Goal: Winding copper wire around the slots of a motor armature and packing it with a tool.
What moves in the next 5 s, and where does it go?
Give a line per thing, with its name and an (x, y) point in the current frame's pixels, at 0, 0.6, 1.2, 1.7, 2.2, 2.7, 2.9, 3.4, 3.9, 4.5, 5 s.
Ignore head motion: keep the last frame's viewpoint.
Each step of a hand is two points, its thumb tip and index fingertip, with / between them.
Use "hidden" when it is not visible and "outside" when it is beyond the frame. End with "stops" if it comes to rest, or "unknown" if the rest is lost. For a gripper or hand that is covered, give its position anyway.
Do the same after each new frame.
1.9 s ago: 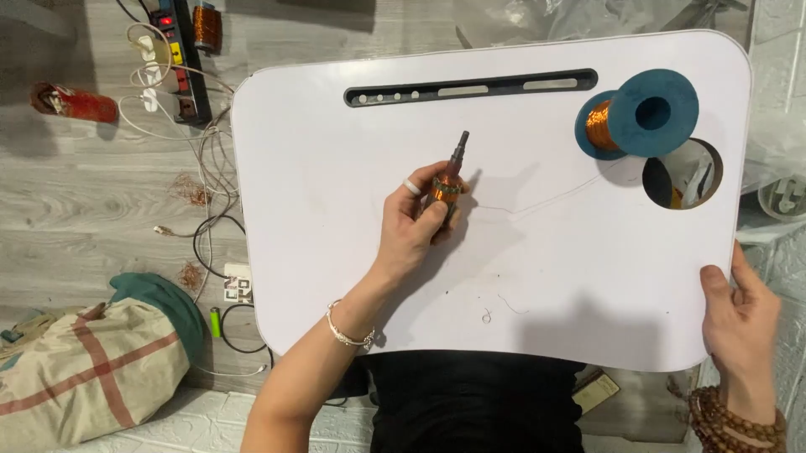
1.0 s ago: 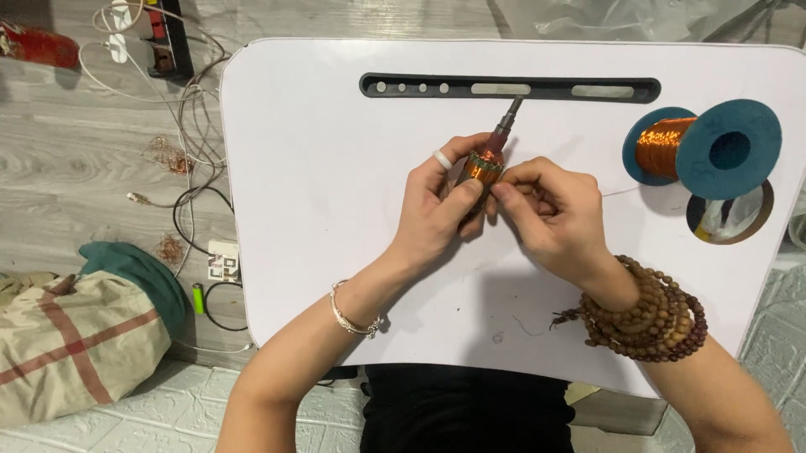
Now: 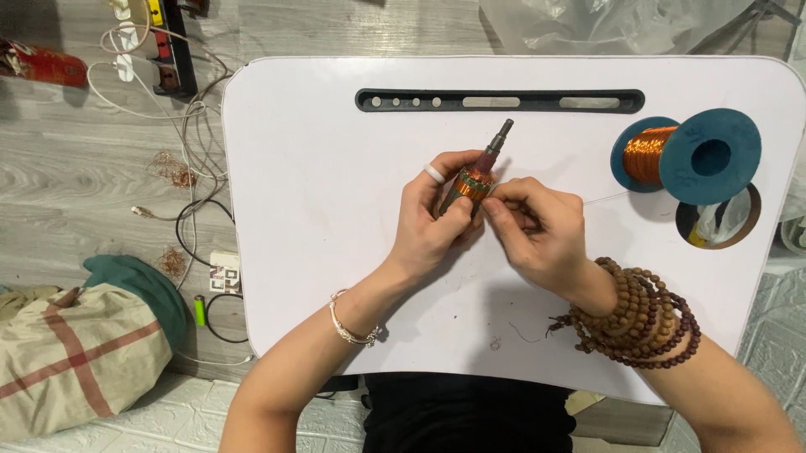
motor armature with copper windings: (472, 186) (486, 178) (477, 186) (481, 183) (483, 184) (479, 186) (478, 186) (485, 180) (479, 183) (491, 184) (485, 186)
left hand: (472, 203)/(485, 165) (473, 181)/(495, 148) (475, 204)/(485, 164) (478, 199)/(492, 161) (469, 195)/(490, 156) (480, 205)/(489, 157) (480, 206)/(487, 162) (475, 188)/(494, 144) (467, 191)/(494, 156) (472, 184)/(502, 153) (468, 189)/(496, 160)

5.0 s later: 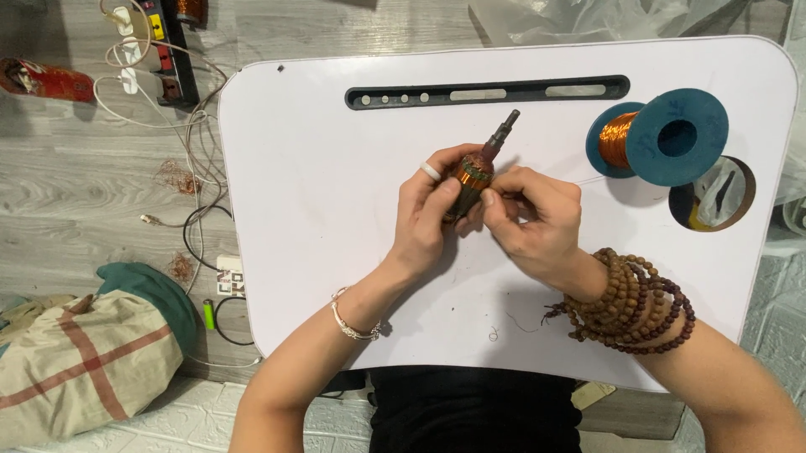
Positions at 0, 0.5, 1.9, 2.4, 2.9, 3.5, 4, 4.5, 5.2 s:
left hand: (455, 178)/(483, 150) (476, 201)/(485, 157) (460, 186)/(486, 150) (467, 175)/(481, 136) (447, 167)/(474, 146) (472, 186)/(480, 152) (454, 170)/(481, 147) (469, 173)/(479, 136) (466, 172)/(477, 134)

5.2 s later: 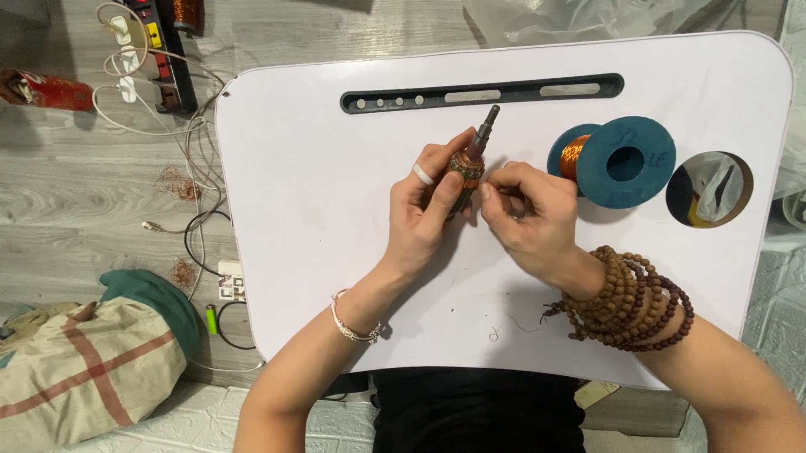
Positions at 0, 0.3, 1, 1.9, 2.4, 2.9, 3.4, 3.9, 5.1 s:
motor armature with copper windings: (465, 170) (464, 173) (469, 177) (470, 174) (466, 177) (461, 176) (462, 171) (465, 171) (446, 173)
left hand: (459, 172)/(469, 134) (448, 170)/(473, 143) (449, 169)/(473, 145) (469, 192)/(481, 147) (455, 193)/(472, 156) (457, 185)/(470, 150) (460, 174)/(473, 145) (446, 163)/(471, 143) (456, 186)/(457, 149)
right hand: (482, 182)/(483, 196) (481, 182)/(484, 199) (479, 189)/(480, 204) (479, 188)/(482, 205) (477, 187)/(480, 204) (474, 189)/(475, 204) (480, 185)/(482, 200) (481, 184)/(482, 199) (586, 199)/(578, 187)

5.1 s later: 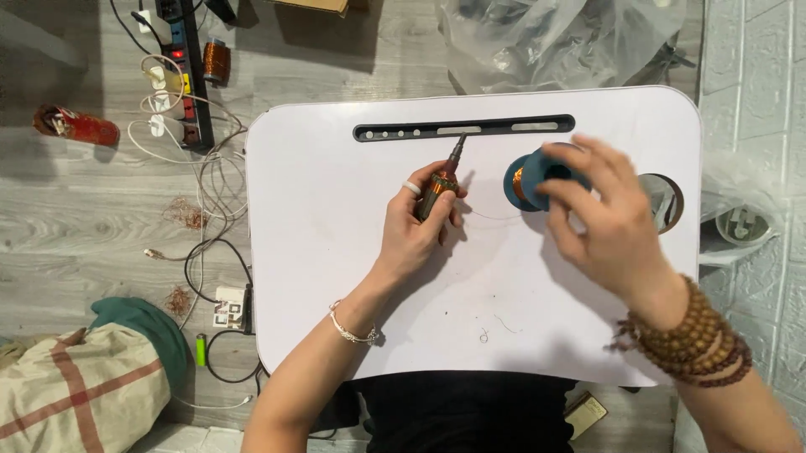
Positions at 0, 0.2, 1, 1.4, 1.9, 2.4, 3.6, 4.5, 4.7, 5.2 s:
motor armature with copper windings: (441, 185) (428, 182) (411, 177) (394, 185) (372, 195) (329, 211) (434, 234) (484, 216) (527, 171) (525, 164)
teal spool of copper wire: (545, 179) (551, 178) (587, 165) (615, 148) (628, 127) (646, 141) (672, 157) stops
left hand: (449, 193)/(449, 167) (438, 189)/(438, 161) (422, 180)/(422, 153) (404, 192)/(405, 169) (380, 202)/(383, 180) (337, 218)/(341, 191) (425, 249)/(442, 204) (483, 251)/(496, 157) (497, 207)/(541, 95) (527, 201)/(554, 106)
right hand: (551, 199)/(544, 189) (557, 186)/(565, 179) (580, 199)/(604, 183) (613, 186)/(617, 151) (626, 157)/(648, 149) (624, 169)/(667, 165) (457, 244)/(456, 254) (512, 230)/(513, 236) (547, 197)/(550, 209) (557, 187)/(563, 203)

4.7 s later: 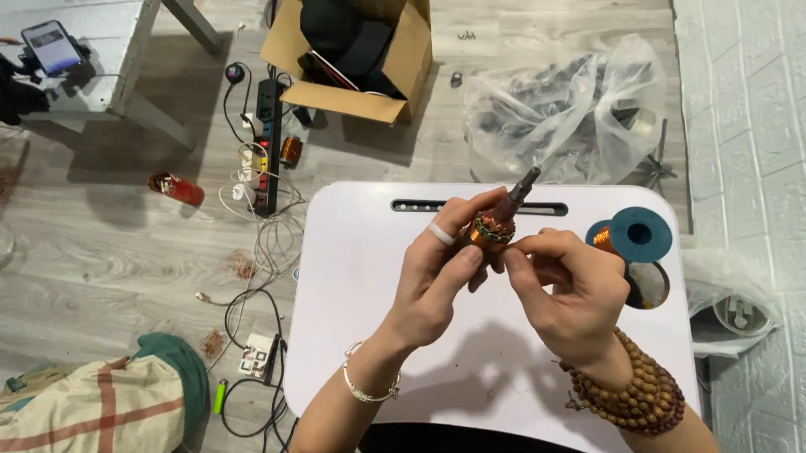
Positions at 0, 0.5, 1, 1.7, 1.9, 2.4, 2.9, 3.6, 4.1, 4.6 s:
motor armature with copper windings: (491, 228) (494, 228) (495, 237) (510, 225) (509, 225) (510, 229) (497, 231) (502, 224) (498, 228) (508, 221)
left hand: (474, 245)/(497, 191) (497, 250)/(507, 198) (491, 262)/(506, 212) (486, 236)/(514, 191) (483, 231)/(517, 195) (484, 229)/(523, 203) (488, 257)/(506, 207) (495, 236)/(513, 195) (479, 232)/(510, 202) (481, 221)/(514, 191)
right hand: (509, 249)/(510, 256) (517, 246)/(520, 255) (514, 258)/(523, 259) (522, 252)/(535, 254) (522, 250)/(534, 253) (525, 253)/(534, 256) (513, 254)/(525, 256) (517, 250)/(527, 254) stops

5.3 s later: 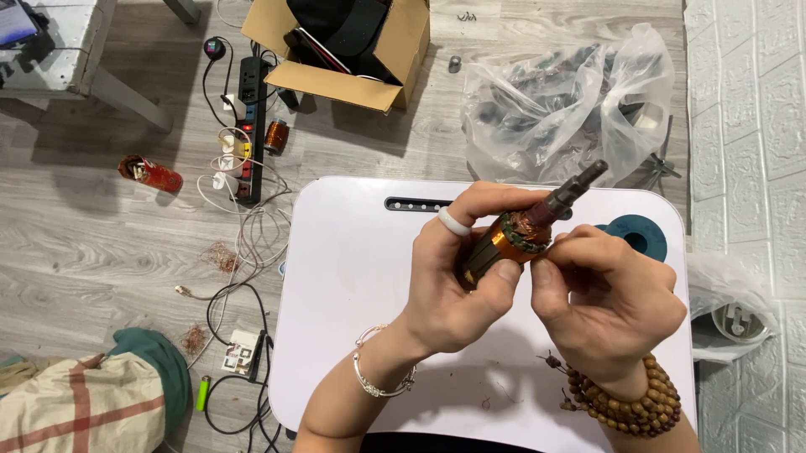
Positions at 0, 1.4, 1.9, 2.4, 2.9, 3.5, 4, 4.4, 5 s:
motor armature with copper windings: (519, 235) (522, 232) (536, 223) (532, 231) (530, 230) (546, 217) (535, 221) (529, 228) (536, 215)
left hand: (511, 258)/(537, 198) (524, 253)/(541, 200) (517, 232)/(542, 185) (497, 229)/(540, 197) (532, 257)/(545, 193) (525, 230)/(540, 180) (504, 228)/(541, 192) (534, 262)/(539, 193) (506, 218)/(540, 180)
right hand: (540, 254)/(553, 259) (537, 254)/(548, 256) (546, 248)/(557, 254) (543, 255)/(555, 261) (547, 248)/(558, 254) (550, 246)/(559, 249) (551, 241)/(560, 250) (550, 243)/(557, 250) (544, 239)/(554, 243)

